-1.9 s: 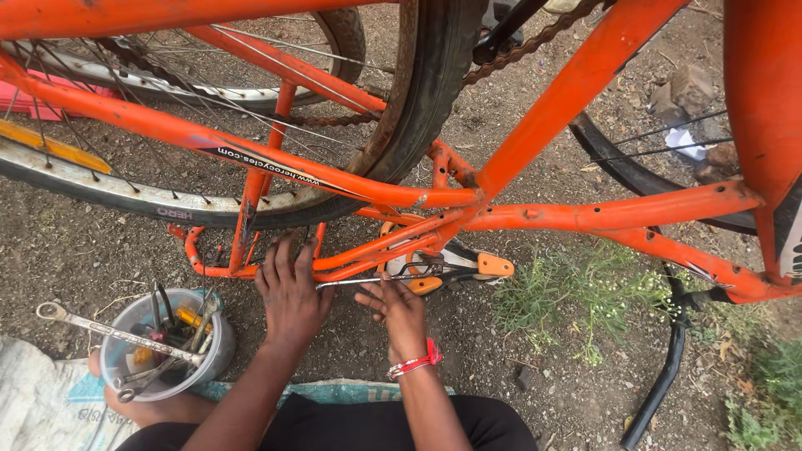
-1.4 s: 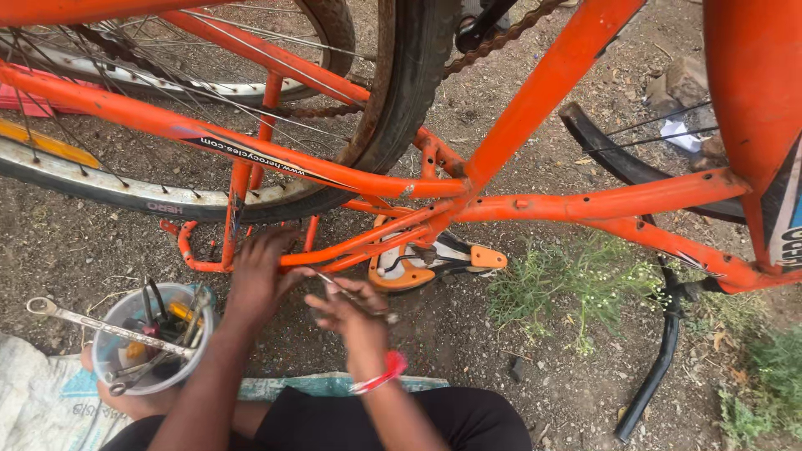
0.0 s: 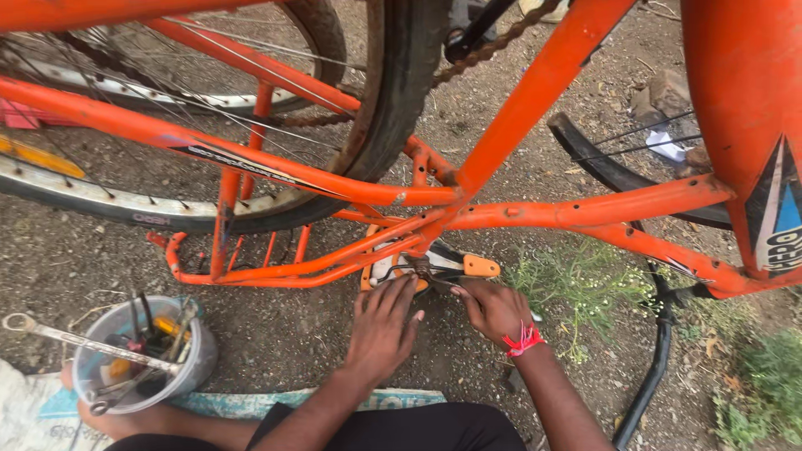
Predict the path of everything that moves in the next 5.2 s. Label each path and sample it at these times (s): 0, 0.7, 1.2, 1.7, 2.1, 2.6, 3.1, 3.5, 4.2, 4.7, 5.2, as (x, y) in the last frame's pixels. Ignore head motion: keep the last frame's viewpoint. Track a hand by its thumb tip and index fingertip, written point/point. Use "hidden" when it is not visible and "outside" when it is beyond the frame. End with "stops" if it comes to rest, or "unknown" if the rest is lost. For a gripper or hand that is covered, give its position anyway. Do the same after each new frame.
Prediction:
silver offset ring spanner: (479, 297) (483, 264) (472, 270) (465, 314) (457, 313) (456, 313) (460, 311) (474, 298) (435, 279) (424, 278) (497, 309)
left hand: (419, 316)/(412, 276) (410, 305)/(407, 265) (409, 305)/(413, 278) (412, 304)/(412, 272) (411, 305)/(412, 272) (412, 305)/(411, 273) (412, 306)/(413, 271) (413, 308)/(414, 273) (407, 313)/(411, 284) (398, 293)/(397, 281) (395, 285)/(361, 261)
right hand: (465, 295)/(460, 286) (461, 279)/(460, 277) (443, 297)/(452, 293) (457, 309)/(448, 314) (448, 303)/(445, 304) (451, 305)/(454, 294) (453, 306)/(456, 294) (465, 294)/(467, 281) (425, 287)/(439, 281) (408, 287)/(406, 274) (484, 310)/(486, 312)

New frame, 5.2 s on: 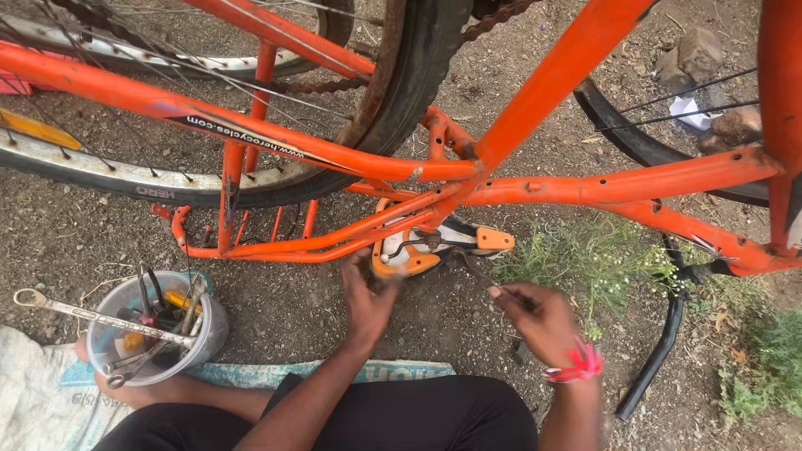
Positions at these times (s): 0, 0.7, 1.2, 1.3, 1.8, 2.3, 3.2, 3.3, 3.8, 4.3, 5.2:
silver offset ring spanner: (508, 294) (479, 291) (479, 279) (479, 279) (489, 265) (482, 262) (493, 278) (494, 280) (503, 275) (370, 277) (297, 380)
left hand: (402, 271)/(366, 247) (387, 259)/(393, 252) (389, 259)/(391, 265) (390, 259)/(392, 263) (389, 261)/(391, 261) (387, 262)/(389, 263) (388, 260)/(390, 260) (388, 260)/(391, 260) (388, 263)/(393, 266) (337, 284)/(356, 263) (388, 262)/(391, 261)
right hand: (494, 296)/(496, 297) (464, 291)/(467, 294) (461, 278)/(474, 278) (461, 279)/(474, 279) (469, 274)/(489, 268) (473, 268)/(542, 272) (559, 275)/(534, 278) (555, 280)/(530, 283) (562, 272)/(544, 276) (315, 302)/(315, 272) (279, 361)/(296, 348)

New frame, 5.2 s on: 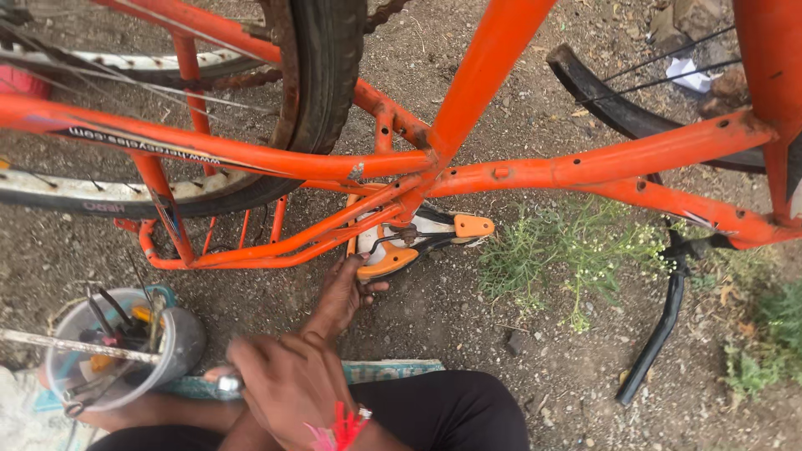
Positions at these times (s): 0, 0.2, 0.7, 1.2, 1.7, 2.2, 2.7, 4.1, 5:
silver offset ring spanner: (244, 391) (356, 347) (508, 283) (526, 264) (484, 274) (474, 280) (475, 281) (477, 274) (471, 271)
left hand: (361, 257)/(368, 255) (387, 287)/(375, 256) (359, 256)/(362, 256) (359, 256)/(363, 255) (358, 257)/(364, 258) (358, 257)/(362, 254) (358, 258)/(367, 255) (355, 251)/(363, 256) (380, 256)/(342, 233)
right hand: (225, 371)/(244, 356) (353, 342)/(353, 312) (497, 266)/(514, 295) (556, 247)/(532, 270) (566, 266)/(557, 301) (544, 287)/(541, 298) (548, 294)/(540, 301) (557, 283)/(550, 277) (559, 285)/(535, 287)

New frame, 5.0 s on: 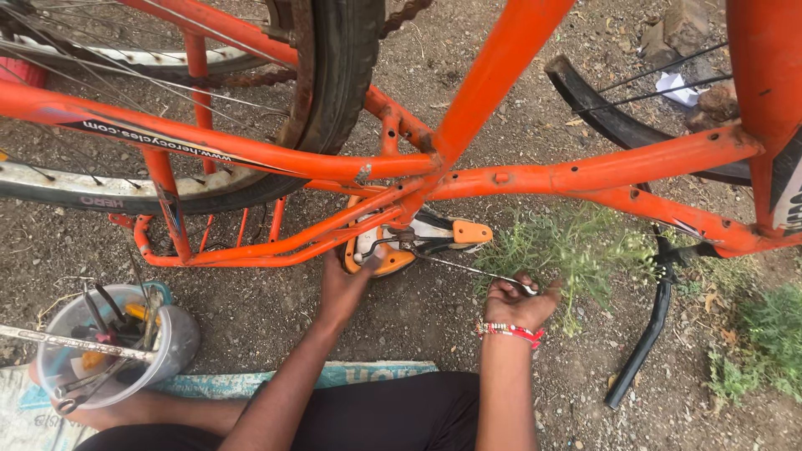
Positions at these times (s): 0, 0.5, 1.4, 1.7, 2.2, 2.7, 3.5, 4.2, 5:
silver offset ring spanner: (474, 269) (471, 269) (334, 272) (338, 272) (335, 281) (339, 302) (335, 271) (376, 320) (450, 289)
left hand: (386, 251)/(348, 228) (400, 255)/(367, 243) (347, 261)/(352, 238) (337, 270)/(347, 245) (352, 252)/(364, 242) (360, 251)/(360, 237) (354, 239)/(362, 240) (362, 245)/(359, 232) (373, 254)/(362, 241)
right hand: (560, 284)/(537, 286) (539, 281)/(535, 283) (249, 307)/(262, 297) (291, 309)/(293, 279) (350, 283)/(357, 257) (350, 299)/(357, 266) (371, 269)/(387, 269) (404, 262)/(392, 247) (417, 277)/(422, 272)

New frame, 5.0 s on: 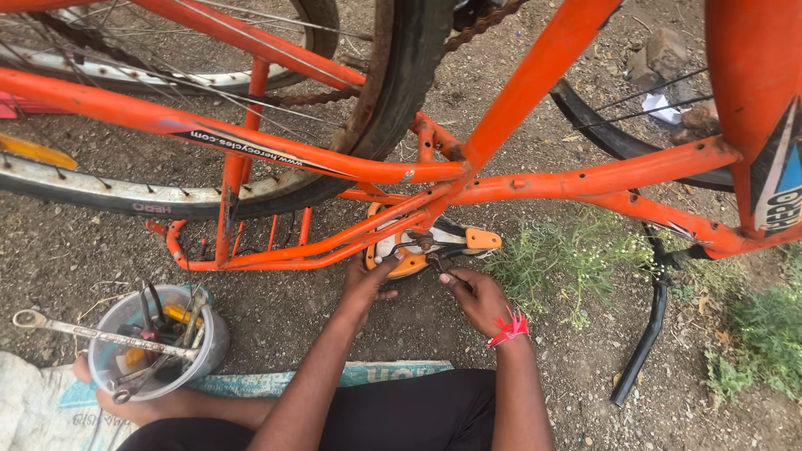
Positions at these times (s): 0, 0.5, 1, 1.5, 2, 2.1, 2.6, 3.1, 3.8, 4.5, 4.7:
silver offset ring spanner: (471, 289) (476, 278) (481, 276) (491, 266) (495, 263) (495, 262) (493, 261) (500, 256) (357, 274) (365, 285) (373, 281)
left hand: (399, 258)/(384, 248) (401, 259)/(386, 248) (402, 257)/(383, 244) (403, 258)/(383, 246) (416, 269)/(390, 239) (428, 276)/(413, 245) (422, 280)/(423, 250) (423, 283)/(424, 249) (359, 287)/(357, 283) (378, 276)/(374, 266) (365, 254)/(385, 261)
right hand: (441, 279)/(443, 275) (436, 270)/(447, 265) (435, 268)/(450, 261) (443, 264)/(464, 256) (444, 264)/(464, 256) (444, 263)/(464, 254) (470, 270)/(509, 236) (550, 259)/(568, 245) (279, 324)/(300, 304) (344, 304)/(358, 281) (405, 264)/(419, 259)

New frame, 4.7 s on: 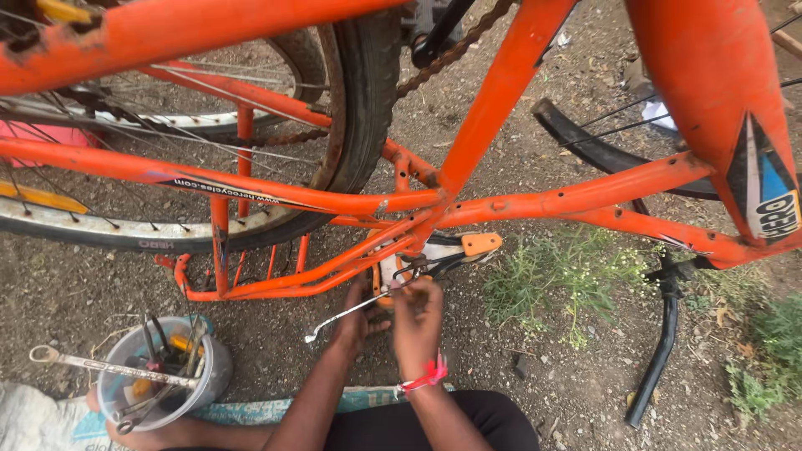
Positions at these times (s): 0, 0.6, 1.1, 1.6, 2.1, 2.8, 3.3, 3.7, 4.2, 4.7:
silver offset ring spanner: (363, 304) (357, 294) (354, 297) (360, 306) (355, 281) (362, 290) (356, 345) (457, 303) (467, 286) (470, 279)
left hand: (360, 277)/(382, 283) (368, 277)/(377, 276) (368, 274)/(374, 275) (373, 277)/(377, 274) (368, 280)/(373, 282) (371, 280)/(375, 279) (372, 279)/(375, 278) (375, 277)/(370, 274) (374, 273)/(369, 269) (403, 292)/(391, 273)
right hand: (394, 287)/(408, 281) (393, 280)/(381, 276) (395, 279)/(382, 277) (396, 284)/(387, 283) (402, 268)/(392, 270) (406, 274)/(398, 272) (405, 285)/(393, 281) (428, 296)/(424, 286) (424, 287)/(431, 277) (431, 284)/(431, 275)

